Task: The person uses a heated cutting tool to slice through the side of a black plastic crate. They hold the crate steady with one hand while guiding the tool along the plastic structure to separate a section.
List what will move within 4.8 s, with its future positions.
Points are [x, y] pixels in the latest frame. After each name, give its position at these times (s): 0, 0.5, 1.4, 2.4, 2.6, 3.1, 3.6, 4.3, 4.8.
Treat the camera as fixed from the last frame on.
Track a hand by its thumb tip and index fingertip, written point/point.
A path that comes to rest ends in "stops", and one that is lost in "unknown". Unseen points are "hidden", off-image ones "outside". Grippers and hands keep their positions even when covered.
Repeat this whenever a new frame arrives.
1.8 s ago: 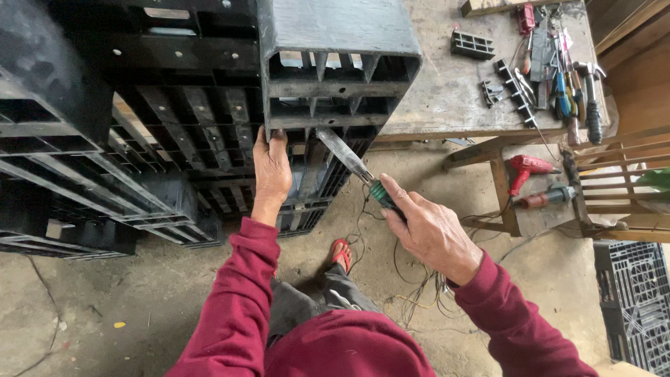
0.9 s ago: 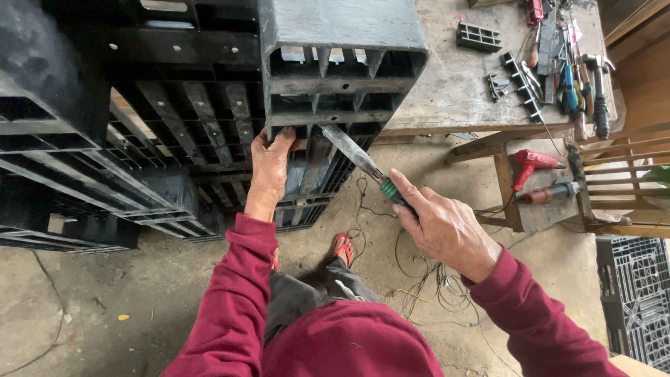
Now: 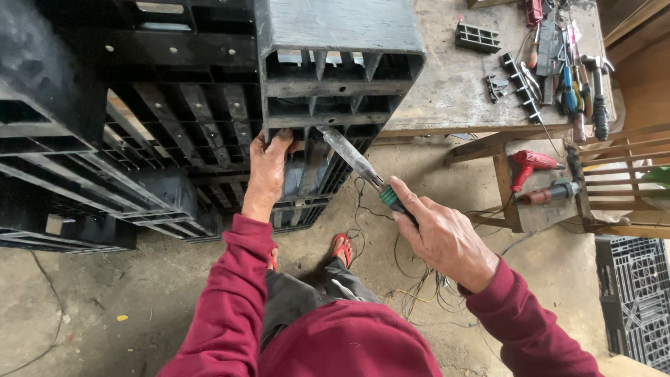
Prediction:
green-handled heated cutting iron: [381, 186] [381, 185] [373, 185] [346, 165] [347, 166] [337, 166] [336, 157] [333, 156] [336, 163]
left hand: [289, 130]/[291, 127] [299, 143]/[299, 133] [291, 138]/[288, 126] [283, 132]/[281, 117] [282, 130]/[280, 116] [281, 131]/[279, 112] [280, 128]/[278, 115] [277, 129]/[274, 114] [280, 130]/[277, 119]
right hand: [398, 220]/[396, 176] [398, 221]/[397, 176] [405, 226]/[422, 209] [374, 223]/[393, 181] [373, 221]/[389, 180] [371, 221]/[359, 161] [362, 214]/[359, 150] [362, 209]/[352, 153] [370, 218]/[353, 157]

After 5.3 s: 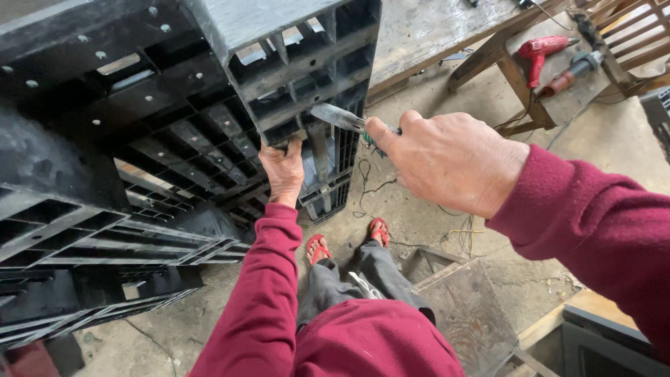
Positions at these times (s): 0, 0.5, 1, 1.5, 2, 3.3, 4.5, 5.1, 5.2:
green-handled heated cutting iron: [360, 126] [367, 124] [358, 123] [358, 127] [361, 128] [357, 122] [359, 129] [365, 135] [365, 138]
right hand: [410, 162]/[374, 114] [417, 168]/[379, 113] [410, 172]/[377, 117] [408, 175]/[374, 118] [418, 179]/[382, 132] [410, 171]/[376, 114] [404, 180]/[382, 121] [402, 188]/[388, 130] [398, 189]/[387, 133]

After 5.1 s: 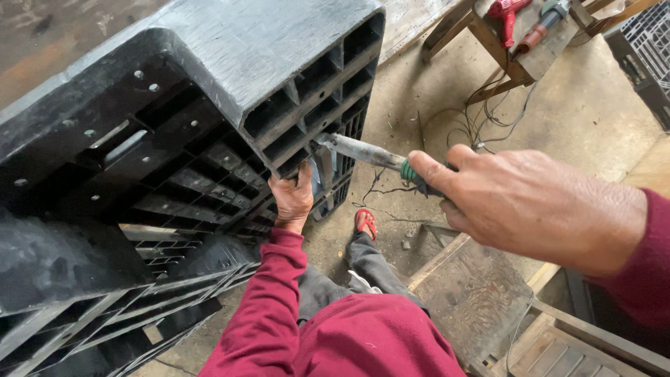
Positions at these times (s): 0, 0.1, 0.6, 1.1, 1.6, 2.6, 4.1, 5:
green-handled heated cutting iron: [397, 163] [397, 166] [396, 166] [385, 154] [396, 169] [397, 171] [398, 161] [385, 155]
right hand: [452, 214]/[419, 152] [448, 216]/[418, 154] [444, 216]/[416, 154] [454, 193]/[413, 144] [446, 215]/[411, 155] [452, 215]/[416, 159] [475, 206]/[428, 147] [456, 196]/[409, 148]

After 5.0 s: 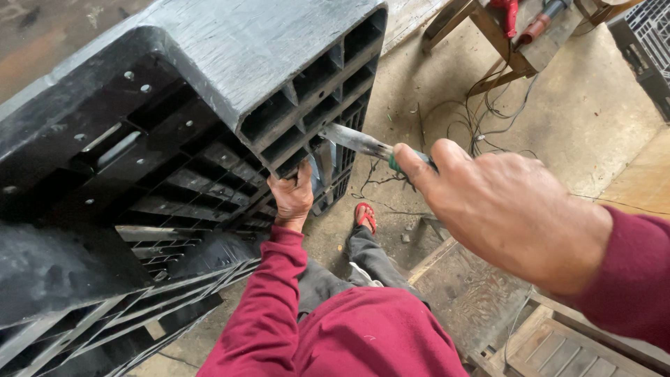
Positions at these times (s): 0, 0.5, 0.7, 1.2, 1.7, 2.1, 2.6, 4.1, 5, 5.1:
green-handled heated cutting iron: [385, 153] [381, 149] [376, 153] [385, 151] [399, 160] [388, 154] [402, 166] [398, 157] [401, 164] [401, 167]
right hand: [458, 196]/[411, 146] [451, 181]/[397, 131] [444, 193]/[399, 144] [450, 189]/[410, 138] [466, 212]/[428, 151] [460, 196]/[409, 146] [458, 208]/[419, 150] [448, 214]/[419, 147] [454, 213]/[424, 152] [451, 214]/[421, 155]

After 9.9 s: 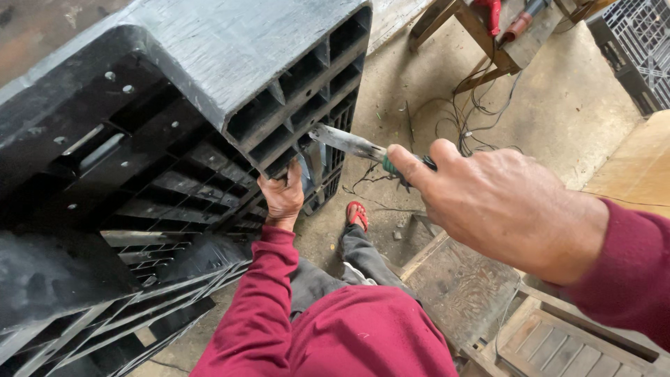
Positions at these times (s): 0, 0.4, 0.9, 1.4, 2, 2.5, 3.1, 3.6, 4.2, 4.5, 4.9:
green-handled heated cutting iron: [379, 155] [392, 162] [388, 162] [390, 172] [391, 171] [374, 147] [431, 173] [439, 190] [445, 173] [431, 170] [427, 166]
left hand: [294, 159]/[289, 152] [295, 158]/[291, 152] [295, 160]/[291, 154] [295, 158]/[292, 155] [297, 157]/[295, 155] [297, 158]/[293, 154] [302, 160]/[299, 155] [350, 219]/[342, 215] [354, 139]/[334, 125] [347, 145]/[321, 133] [335, 151]/[313, 142]
right hand: [439, 206]/[406, 142] [448, 218]/[417, 152] [456, 209]/[415, 153] [437, 220]/[409, 157] [441, 222]/[412, 160] [437, 185]/[394, 134] [488, 218]/[457, 167] [484, 226]/[457, 222] [487, 202]/[460, 193] [468, 184]/[443, 179] [464, 173]/[438, 172]

